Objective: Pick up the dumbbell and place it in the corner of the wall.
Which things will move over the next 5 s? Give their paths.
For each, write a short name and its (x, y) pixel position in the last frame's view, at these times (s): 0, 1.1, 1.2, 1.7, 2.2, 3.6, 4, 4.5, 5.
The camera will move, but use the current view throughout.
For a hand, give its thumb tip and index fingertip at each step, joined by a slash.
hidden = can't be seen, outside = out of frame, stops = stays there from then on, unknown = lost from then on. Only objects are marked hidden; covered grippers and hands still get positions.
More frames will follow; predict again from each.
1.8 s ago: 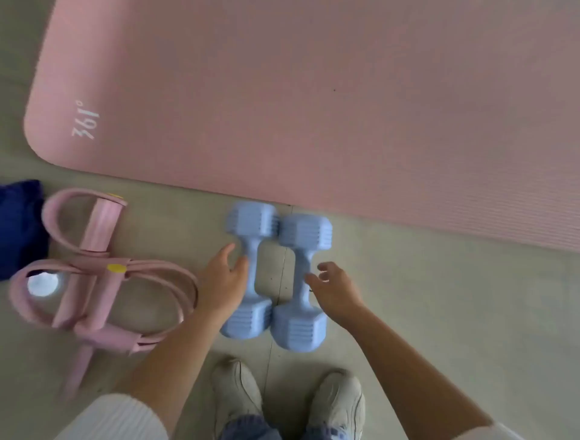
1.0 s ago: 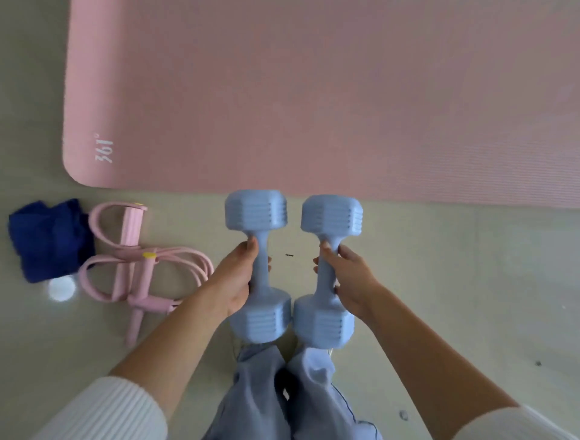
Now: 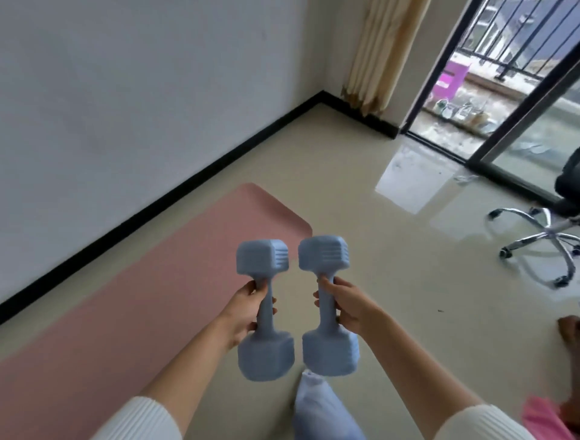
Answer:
light blue dumbbell: (265, 308) (431, 74) (433, 70) (436, 56) (406, 103) (387, 140) (394, 133) stops
light blue dumbbell: (327, 305) (464, 87) (465, 81) (465, 63) (424, 108) (399, 144) (404, 139) stops
left hand: (267, 278)/(274, 291) (437, 60)/(435, 71) (440, 57)/(438, 68) (441, 45)/(439, 55) (411, 97)/(409, 101) (392, 135)/(390, 139) (401, 117)/(402, 117) (414, 59)/(409, 63) (415, 53)/(405, 57)
right hand: (317, 279)/(314, 287) (462, 75)/(456, 84) (463, 69)/(458, 79) (463, 55)/(459, 61) (424, 104)/(423, 106) (400, 139)/(398, 143) (408, 122)/(409, 127) (426, 61)/(425, 65) (424, 55)/(418, 57)

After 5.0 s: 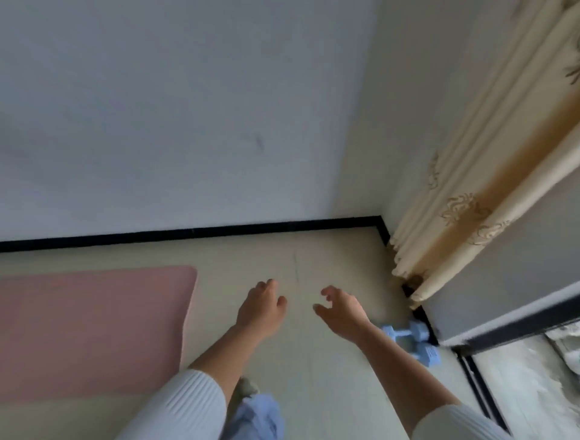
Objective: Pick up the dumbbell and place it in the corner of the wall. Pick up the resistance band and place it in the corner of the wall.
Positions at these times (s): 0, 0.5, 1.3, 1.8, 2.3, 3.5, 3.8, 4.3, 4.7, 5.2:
left hand: (281, 291)/(275, 282) outside outside outside outside outside outside outside outside outside
right hand: (314, 303)/(321, 292) outside outside outside outside outside outside outside outside outside

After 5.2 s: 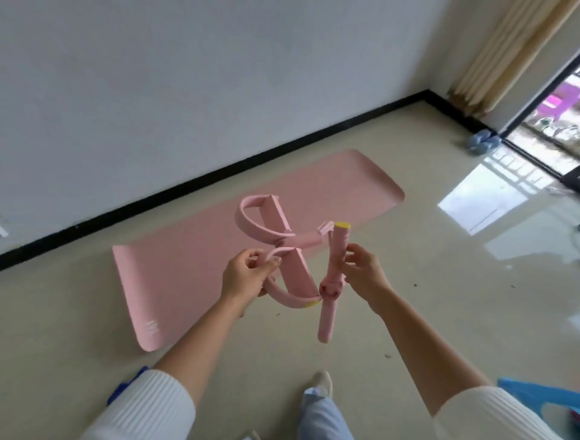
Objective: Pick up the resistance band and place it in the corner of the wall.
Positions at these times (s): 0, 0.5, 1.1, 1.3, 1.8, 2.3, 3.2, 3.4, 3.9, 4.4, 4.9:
pink pedal resistance band: (297, 259) (481, 189) (527, 108) (538, 81) (561, 57) (558, 38) (474, 103) (469, 106) (472, 115) (472, 118) (482, 110)
left hand: (280, 256)/(271, 256) (480, 178)/(466, 178) (528, 91)/(518, 90) (539, 61)/(531, 61) (556, 45)/(548, 45) (551, 33)/(546, 33) (465, 104)/(466, 101) (461, 110)/(459, 108) (467, 127)/(465, 126) (474, 127)/(470, 130) (466, 115)/(463, 116)
right hand: (335, 262)/(334, 256) (520, 198)/(521, 188) (560, 111)/(555, 103) (569, 84)/(564, 79) outside outside/(575, 40) (479, 106)/(478, 105) (473, 110)/(472, 107) (470, 115)/(470, 109) (470, 121)/(469, 116) (474, 113)/(475, 109)

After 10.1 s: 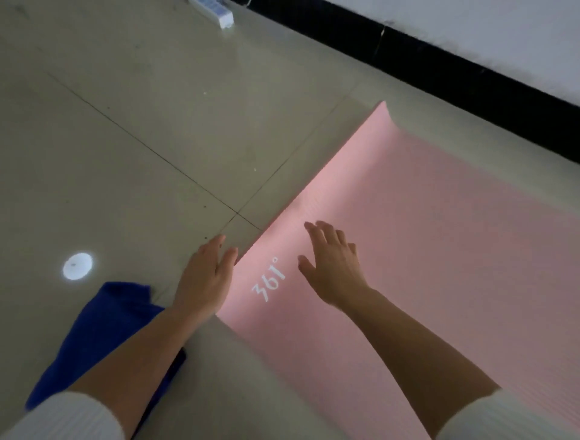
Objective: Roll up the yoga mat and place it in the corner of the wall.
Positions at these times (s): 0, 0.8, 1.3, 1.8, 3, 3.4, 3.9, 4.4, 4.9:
pink yoga mat: (435, 281) (400, 276) (376, 250) (377, 273) (463, 315) (483, 333) (535, 377) (579, 416) outside
left hand: (230, 243)/(224, 230) (291, 272)/(277, 245) (338, 317)/(319, 276) (371, 320)/(356, 264) (447, 323)/(483, 328) (515, 369)/(480, 298) (518, 348)/(555, 347) outside/(577, 369) outside
right hand: (298, 250)/(307, 218) (308, 239)/(313, 224) (342, 228)/(378, 225) (390, 269)/(404, 260) (510, 302)/(505, 301) (544, 344)/(548, 323) (576, 417)/(578, 385) outside outside

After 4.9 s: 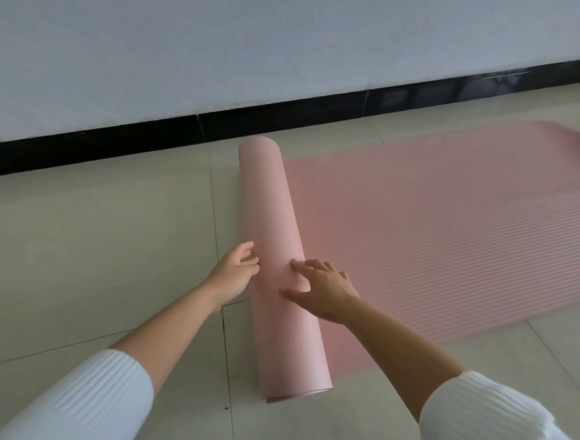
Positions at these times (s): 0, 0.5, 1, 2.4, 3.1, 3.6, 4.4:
pink yoga mat: (279, 263) (308, 257) (340, 254) (444, 213) (436, 207) (459, 206) (505, 207)
left hand: (257, 268)/(252, 243) (293, 271)/(302, 241) (312, 263)/(315, 247) (439, 228)/(454, 210) (445, 228)/(446, 207) (492, 226)/(479, 217) (492, 206)/(470, 199)
right hand: (282, 287)/(293, 257) (312, 288)/(315, 260) (371, 290)/(372, 255) (471, 257)/(474, 229) (464, 282)/(483, 241) (509, 270)/(506, 239) (555, 247)/(543, 240)

